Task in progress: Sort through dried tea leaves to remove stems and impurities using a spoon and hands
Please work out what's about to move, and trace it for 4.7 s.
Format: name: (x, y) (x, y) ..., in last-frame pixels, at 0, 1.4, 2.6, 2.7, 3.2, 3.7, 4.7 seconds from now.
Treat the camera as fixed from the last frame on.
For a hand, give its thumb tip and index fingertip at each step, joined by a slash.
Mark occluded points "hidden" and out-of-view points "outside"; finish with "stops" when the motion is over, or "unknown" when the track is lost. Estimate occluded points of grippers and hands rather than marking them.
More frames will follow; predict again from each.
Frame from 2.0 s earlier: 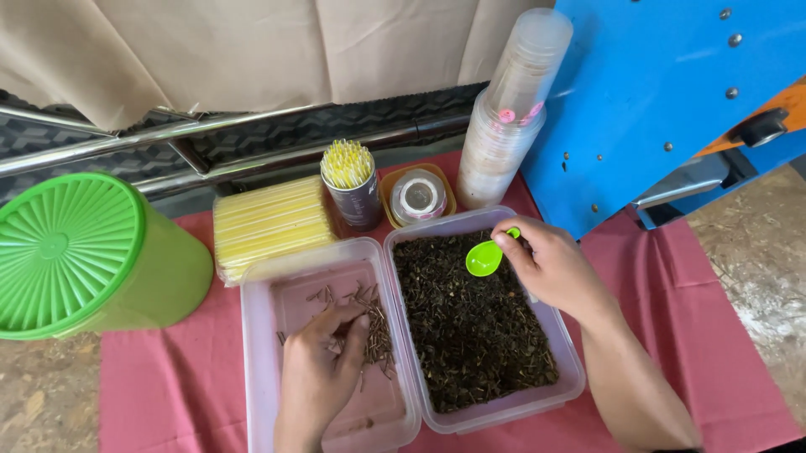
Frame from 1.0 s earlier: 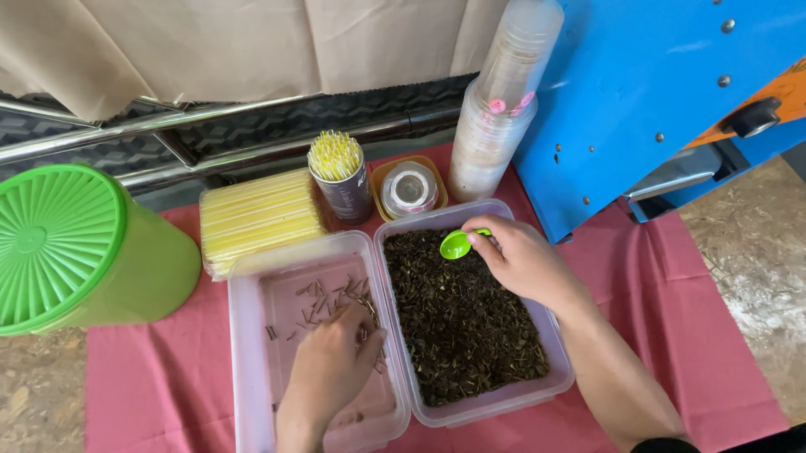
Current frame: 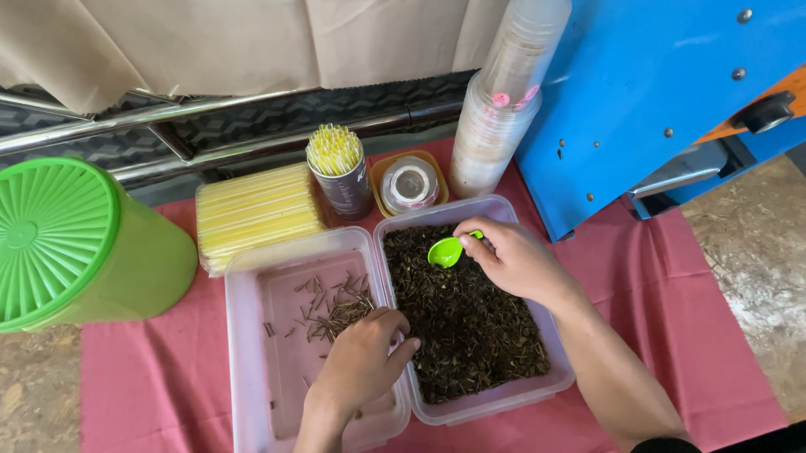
green plastic measuring spoon: (448, 250) (459, 270) (446, 289) (446, 291) (434, 298) (433, 300) (462, 273)
small brown tea stem: hidden hidden (432, 303) (431, 305) (421, 314) (418, 317) hidden
left hand: (416, 341)/(404, 342) (415, 344)/(419, 303) (423, 349)/(428, 295) (419, 343)/(421, 285) (419, 325)/(410, 327) (411, 321)/(407, 331) (415, 336)/(417, 331)
right hand: (463, 240)/(457, 237) (472, 255)/(470, 254) (452, 265)/(451, 272) (454, 264)/(452, 271) (449, 274)/(443, 278) (448, 279)/(442, 282) (476, 277)/(473, 267)

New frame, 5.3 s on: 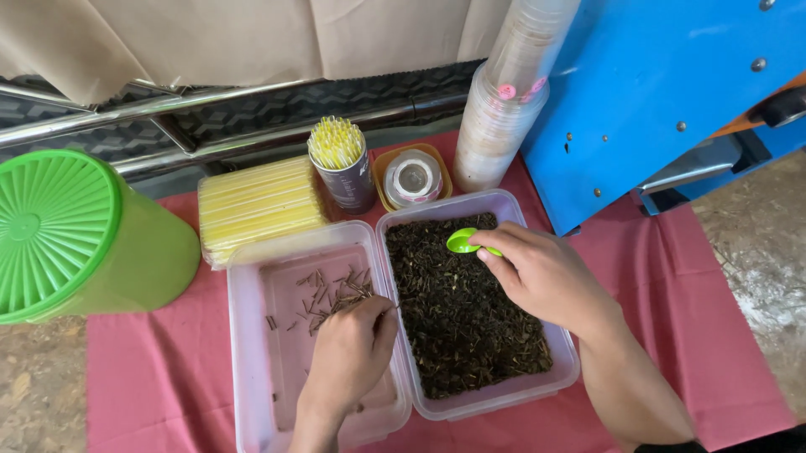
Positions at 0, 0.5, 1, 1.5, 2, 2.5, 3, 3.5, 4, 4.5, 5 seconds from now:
green plastic measuring spoon: (466, 240) (432, 260) (439, 264) (438, 283) (448, 230) (466, 239) (470, 251) (474, 270) (483, 278) (492, 285) (500, 246)
left hand: (389, 314)/(390, 325) (338, 324)/(335, 339) (340, 327)/(335, 341) (341, 326)/(333, 340) (358, 326)/(341, 348) (419, 334)/(404, 343) stops
right hand: (484, 255)/(471, 243) (459, 275)/(437, 260) (462, 271)/(445, 254) (452, 273)/(443, 268) (466, 242)/(452, 225) (488, 245)/(471, 229) (474, 243)/(472, 243) (469, 249)/(474, 255) (497, 248)/(513, 264) (481, 259)/(499, 273) (503, 230)/(504, 239)

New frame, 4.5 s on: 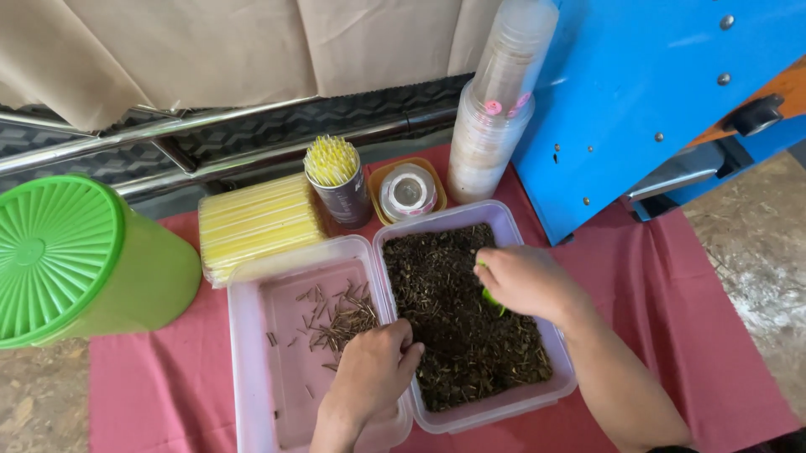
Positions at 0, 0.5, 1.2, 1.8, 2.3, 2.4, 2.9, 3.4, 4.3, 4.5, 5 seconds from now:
green plastic measuring spoon: (490, 296) (496, 257) (477, 271) (444, 246) (474, 238) (468, 251) (446, 241) (488, 259) (482, 284) (486, 288) (478, 269)
right hand: (478, 270)/(496, 283) (498, 241)/(500, 250) (484, 246)/(483, 256) (464, 246)/(453, 237) (487, 233)/(483, 232) (478, 241)/(472, 239) (464, 248)/(451, 235) (494, 241)/(499, 249) (490, 268)/(489, 277) (496, 265)/(502, 282) (476, 277)/(478, 275)

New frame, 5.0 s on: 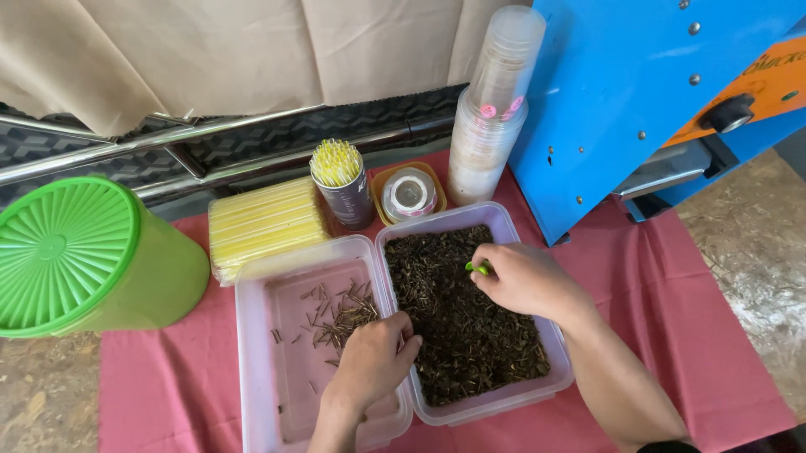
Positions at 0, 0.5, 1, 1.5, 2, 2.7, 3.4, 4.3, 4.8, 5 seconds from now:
green plastic measuring spoon: (477, 267) (482, 279) (475, 285) (467, 279) (459, 276) (435, 249) (443, 247) (445, 249) (445, 259) (447, 257)
right hand: (475, 275)/(477, 273) (474, 283)/(487, 288) (464, 274)/(477, 285) (467, 264)/(471, 273) (460, 267)/(462, 271) (453, 253)/(442, 241) (458, 250)/(450, 240) (461, 250)/(452, 241) (461, 246)/(454, 249) (462, 241)/(455, 248)

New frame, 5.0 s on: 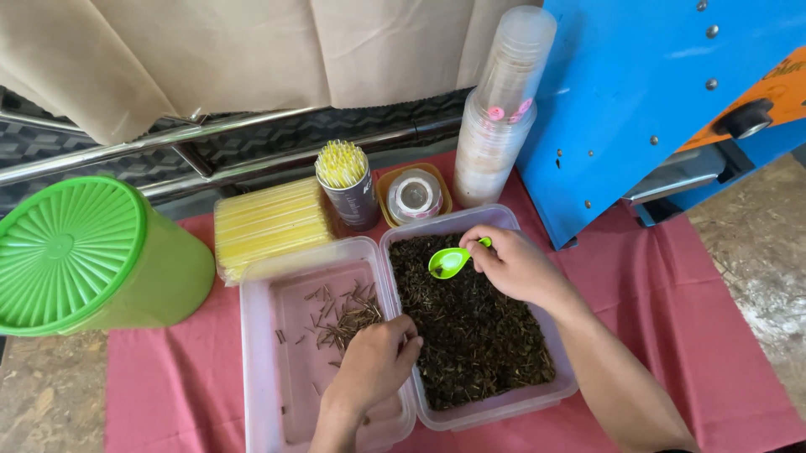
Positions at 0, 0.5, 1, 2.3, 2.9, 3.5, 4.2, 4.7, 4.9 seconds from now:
green plastic measuring spoon: (452, 260) (450, 262) (451, 265) (441, 272) (430, 292) (451, 259) (479, 244) (456, 259) (484, 231)
small brown tea stem: (437, 271) (437, 271) (439, 272) (425, 283) (413, 308) (383, 305) hidden hidden hidden
left hand: (416, 341)/(411, 347) (533, 416)/(582, 367) unknown
right hand: (468, 245)/(461, 252) (467, 247)/(459, 250) (469, 253)/(459, 252) (463, 250)/(455, 259) (451, 269)/(441, 279) (469, 261)/(456, 249) (493, 244)/(481, 232) (469, 259)/(455, 251) (493, 237)/(484, 221)

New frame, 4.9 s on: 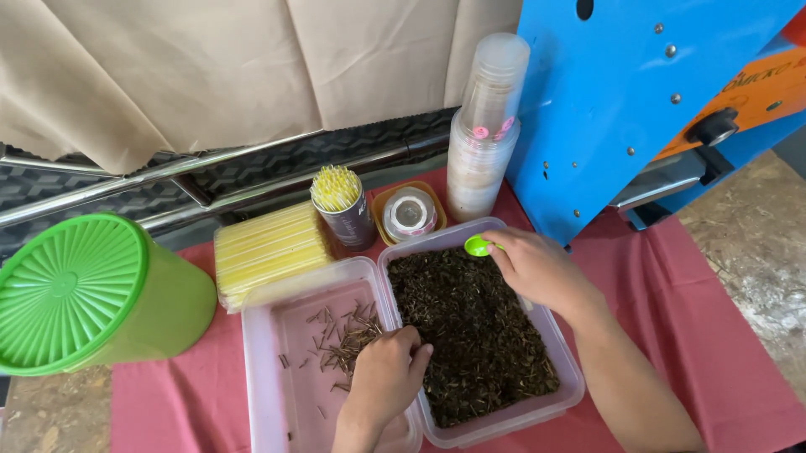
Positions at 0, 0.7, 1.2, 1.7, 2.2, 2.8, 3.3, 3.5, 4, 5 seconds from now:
green plastic measuring spoon: (479, 245) (479, 251) (459, 265) (445, 250) (475, 264) (478, 249) (445, 288) (490, 270) (489, 280) (490, 262)
right hand: (488, 252)/(478, 235) (487, 256)/(479, 244) (472, 265)/(459, 253) (464, 264)/(450, 245) (486, 261)/(477, 253) (487, 251)/(481, 244) (465, 285)/(450, 276) (497, 261)/(494, 265) (494, 266)/(500, 280) (502, 252)/(499, 256)

